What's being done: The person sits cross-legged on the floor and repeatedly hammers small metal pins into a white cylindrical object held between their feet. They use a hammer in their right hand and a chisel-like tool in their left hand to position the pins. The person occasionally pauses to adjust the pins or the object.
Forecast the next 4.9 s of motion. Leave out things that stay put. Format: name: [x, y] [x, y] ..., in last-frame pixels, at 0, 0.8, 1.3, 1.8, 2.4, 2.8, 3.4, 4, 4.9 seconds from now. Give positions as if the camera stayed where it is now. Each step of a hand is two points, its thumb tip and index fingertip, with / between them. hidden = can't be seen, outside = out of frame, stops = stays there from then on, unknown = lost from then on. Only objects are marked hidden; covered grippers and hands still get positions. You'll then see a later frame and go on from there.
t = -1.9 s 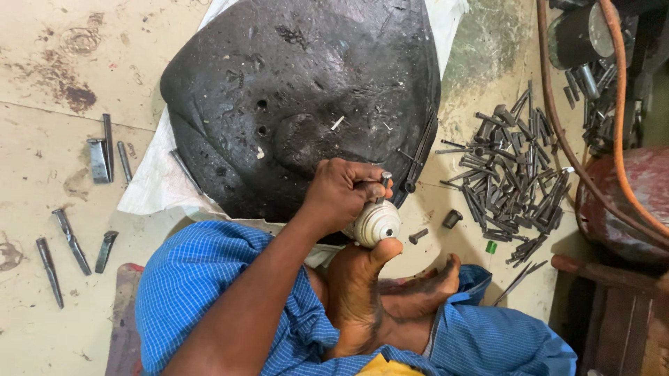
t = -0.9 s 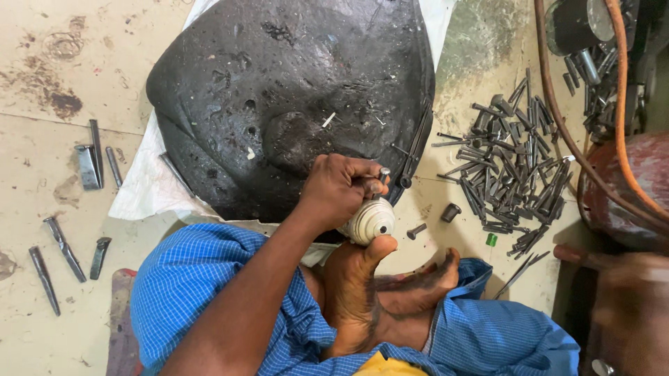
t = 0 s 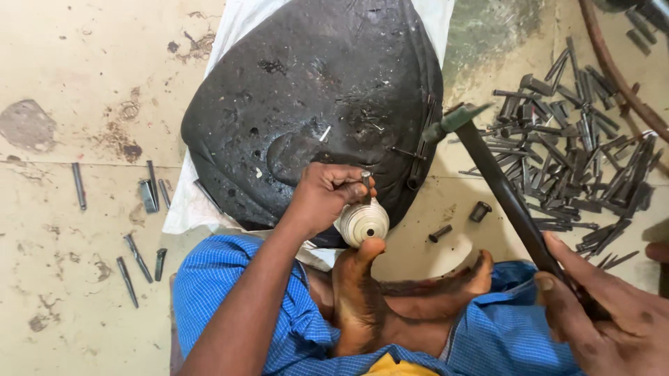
hammer with dark handle: [500, 193] [462, 198] [496, 161] [468, 209] [432, 180] [419, 185] [469, 230] [464, 245] [432, 292]
white ridged cylindrical ornament: [364, 222] [364, 222] [364, 222] [364, 222] [365, 223] [376, 237] [371, 232] stops
small steel chisel punch: [366, 184] [372, 184] [377, 184] [384, 185] [333, 187] [379, 192] [327, 190] [366, 207] [309, 220]
left hand: [364, 187]/[372, 183] [366, 187]/[371, 179] [370, 191]/[374, 183] [376, 191]/[384, 176] [335, 185]/[343, 188] [384, 194]/[379, 195] [333, 199]/[337, 188] [365, 213]/[372, 206] [313, 216]/[321, 220]
right hand: [547, 285]/[555, 242] [517, 256]/[510, 217] [535, 257]/[543, 215] [511, 278]/[514, 242] [419, 229]/[417, 221] [414, 236]/[413, 235] [476, 290]/[475, 264] [500, 323]/[491, 287] [449, 298]/[449, 272]

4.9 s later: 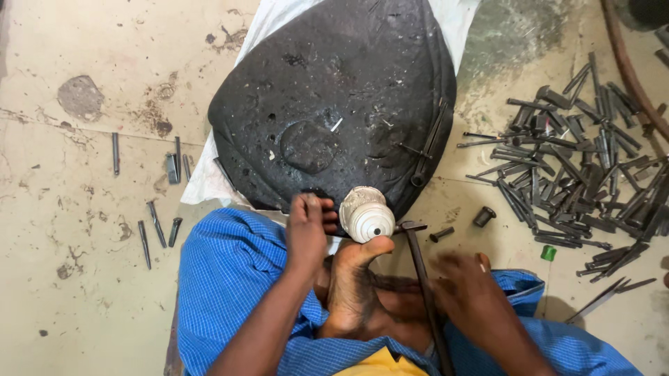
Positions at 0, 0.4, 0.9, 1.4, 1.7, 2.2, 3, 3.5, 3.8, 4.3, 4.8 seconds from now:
white ridged cylindrical ornament: [368, 217] [368, 217] [368, 217] [375, 212] [359, 194] [344, 210] stops
small steel chisel punch: [310, 198] [314, 221] [298, 203] [298, 245] [298, 245] hidden hidden hidden hidden hidden hidden
metal divider compass: [428, 151] [428, 151] [428, 151] [428, 151] [428, 151] [431, 143] [386, 230] [384, 228] [380, 231] [377, 236] [376, 245]
left hand: [314, 196]/[322, 201] [317, 221]/[326, 223] [302, 203]/[291, 194] [412, 243]/[372, 213] [396, 233]/[384, 207] [343, 254]/[356, 195] [361, 248]/[357, 190] stops
right hand: [435, 285]/[438, 261] [410, 226]/[409, 204] outside outside [447, 236]/[450, 236] [406, 174]/[432, 140] [420, 270]/[412, 244] [417, 270]/[408, 243] [417, 273]/[406, 244] [414, 284]/[404, 249] [411, 292]/[401, 261]

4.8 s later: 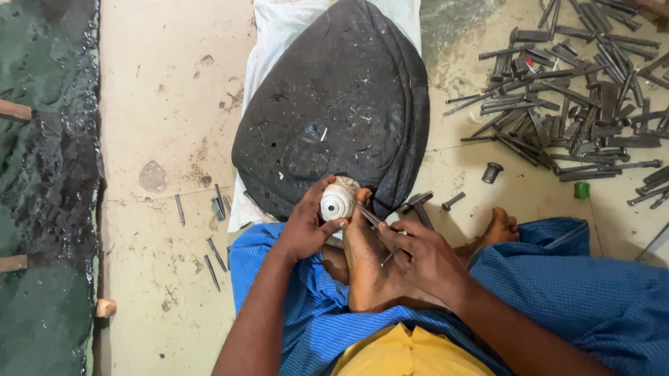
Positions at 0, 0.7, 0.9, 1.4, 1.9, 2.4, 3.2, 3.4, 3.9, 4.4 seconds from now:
white ridged cylindrical ornament: [338, 202] [336, 200] [329, 199] [296, 204] [274, 194] [273, 193] [289, 195] [291, 196] [298, 199] [293, 210]
metal divider compass: [382, 226] [379, 225] [381, 219] [379, 190] [372, 180] [381, 188] [382, 212] [382, 220] [375, 224] [454, 242]
left hand: [347, 223]/[332, 177] [345, 223]/[331, 177] [344, 223]/[330, 178] [342, 225]/[320, 177] [336, 225]/[314, 173] [335, 224]/[313, 172] [339, 224]/[319, 175] [338, 224]/[319, 175] [340, 224]/[320, 176] [329, 231]/[339, 178]
right hand: [398, 252]/[380, 226] [394, 254]/[379, 227] [397, 246]/[380, 223] [407, 204]/[375, 193] [397, 180]/[371, 179] [408, 197]/[377, 191] [399, 238]/[375, 215] [396, 247]/[377, 222] [389, 257]/[371, 227] [459, 273]/[450, 238]

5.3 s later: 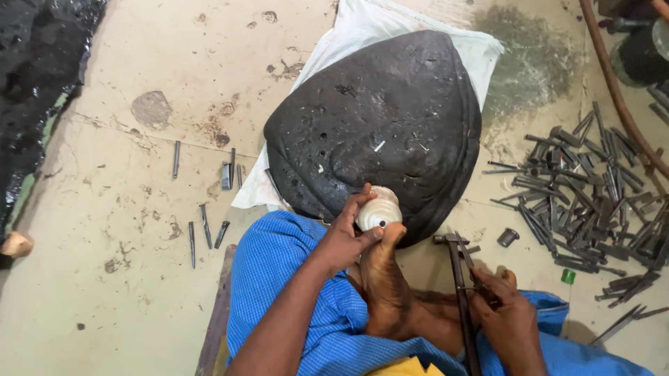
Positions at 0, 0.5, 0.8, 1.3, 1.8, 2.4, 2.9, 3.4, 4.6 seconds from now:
white ridged cylindrical ornament: [378, 212] [377, 209] [383, 218] [405, 222] [406, 221] [406, 220] [422, 224] [419, 220] [415, 218]
metal divider compass: [468, 261] [477, 244] [478, 234] [476, 232] [476, 230] [476, 228] [473, 229] [476, 230] [477, 239]
left hand: [383, 232]/[376, 197] [354, 231]/[373, 170] [376, 233]/[386, 189] [385, 214]/[395, 195] [377, 211]/[391, 185] [381, 217]/[394, 178] [392, 214]/[418, 193] [386, 212]/[417, 179] [276, 247]/[274, 235]
right hand: [474, 298]/[479, 275] [483, 267]/[486, 247] [475, 252]/[475, 237] [465, 258]/[472, 243] [463, 261]/[467, 246] [463, 257]/[459, 241] [456, 256]/[454, 241] [462, 261]/[460, 245] [561, 344]/[565, 324]

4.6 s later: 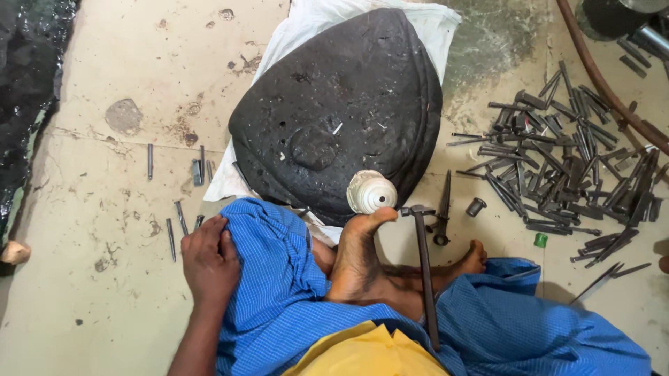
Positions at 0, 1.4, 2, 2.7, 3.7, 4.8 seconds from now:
hammer with dark handle: [426, 269] [426, 269] [426, 269] [426, 269] [467, 218] [459, 198]
small steel chisel punch: [304, 212] [304, 212] [309, 205] [316, 195] [374, 163] [378, 164]
left hand: [226, 231]/[223, 219] [189, 207]/[182, 200] [297, 194]/[299, 200] [309, 189]/[318, 182] [371, 158]/[376, 155] [376, 154]/[382, 155]
right hand: [509, 302]/[516, 283] [454, 276]/[456, 259] [442, 275]/[440, 263] [415, 271]/[423, 240] [482, 270]/[485, 243] [478, 238]/[482, 206]

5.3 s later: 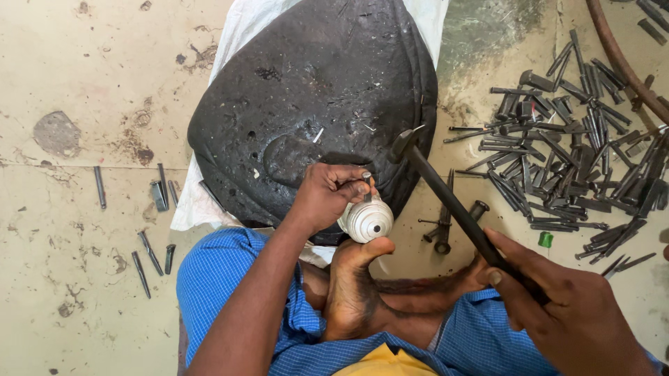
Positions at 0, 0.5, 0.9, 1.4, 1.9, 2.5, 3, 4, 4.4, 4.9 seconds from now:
hammer with dark handle: [458, 212] [487, 177] [426, 198] [517, 162] [578, 119] [539, 143] [639, 134] [482, 192] [496, 200] [505, 212]
small steel chisel punch: [368, 183] [366, 183] [366, 184] [370, 182] [373, 183] [373, 181] [376, 182] [383, 183] [344, 160] [343, 186]
left hand: [364, 184]/[372, 180] [363, 185]/[370, 179] [362, 185]/[369, 180] [366, 183]/[371, 179] [369, 183]/[375, 177] [370, 181]/[376, 177] [372, 181]/[377, 177] [377, 186]/[379, 175] [356, 170]/[361, 162] [346, 192]/[353, 187]
right hand: [492, 286]/[493, 239] [534, 265]/[533, 209] [477, 270]/[475, 253] [562, 257]/[561, 215] [606, 247]/[616, 205] [570, 251]/[581, 203] [640, 248]/[622, 238] [510, 272]/[515, 230] [523, 289]/[532, 251] [516, 312]/[529, 283]

